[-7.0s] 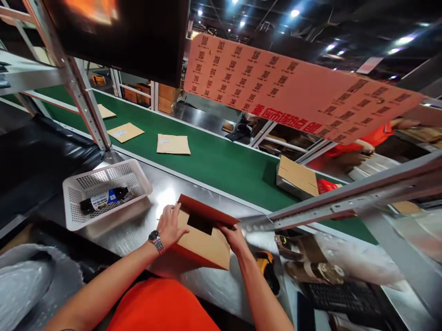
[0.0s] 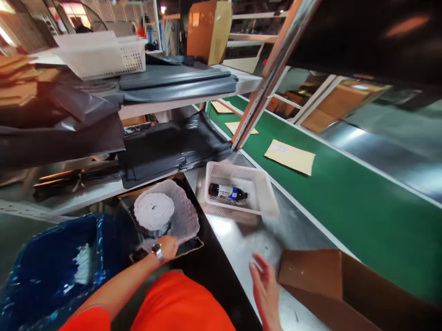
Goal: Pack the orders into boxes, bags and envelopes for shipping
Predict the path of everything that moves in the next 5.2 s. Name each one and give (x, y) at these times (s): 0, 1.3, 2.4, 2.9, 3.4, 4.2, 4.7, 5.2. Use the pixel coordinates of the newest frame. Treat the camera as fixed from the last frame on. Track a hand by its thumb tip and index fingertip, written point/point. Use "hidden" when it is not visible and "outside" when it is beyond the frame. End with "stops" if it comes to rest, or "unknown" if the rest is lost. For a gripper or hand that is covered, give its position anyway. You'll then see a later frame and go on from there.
bubble wrap sheet: (181, 219) (228, 232) (230, 239) (243, 251) (227, 247) (224, 235) (236, 247) (244, 257)
left hand: (182, 247)/(178, 252) (170, 198)/(167, 196) (165, 190)/(163, 192) (171, 191)/(167, 194) unknown
right hand: (239, 254)/(241, 246) (247, 221)/(260, 228) (287, 245)/(283, 243) (298, 248)/(292, 240) (188, 200)/(191, 195) (177, 190)/(179, 185) (176, 195)/(178, 202) (180, 200)/(181, 206)

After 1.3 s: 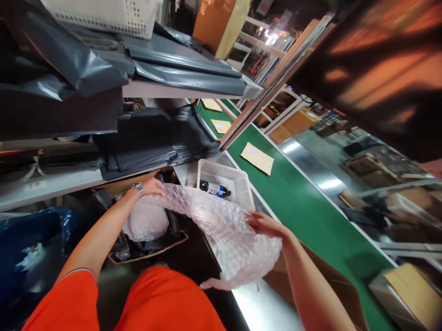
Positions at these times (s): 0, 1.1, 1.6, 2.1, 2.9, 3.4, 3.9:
bubble wrap sheet: (224, 230) (225, 235) (237, 246) (222, 242) (220, 232) (231, 242) (236, 250)
left hand: (164, 195)/(160, 192) (160, 185)/(155, 188) (167, 188)/(161, 190) unknown
right hand: (242, 220)/(249, 225) (269, 239)/(265, 236) (276, 240)/(270, 233) (185, 197)/(185, 192) (173, 187)/(174, 181) (170, 192)/(172, 199) (173, 197)/(174, 203)

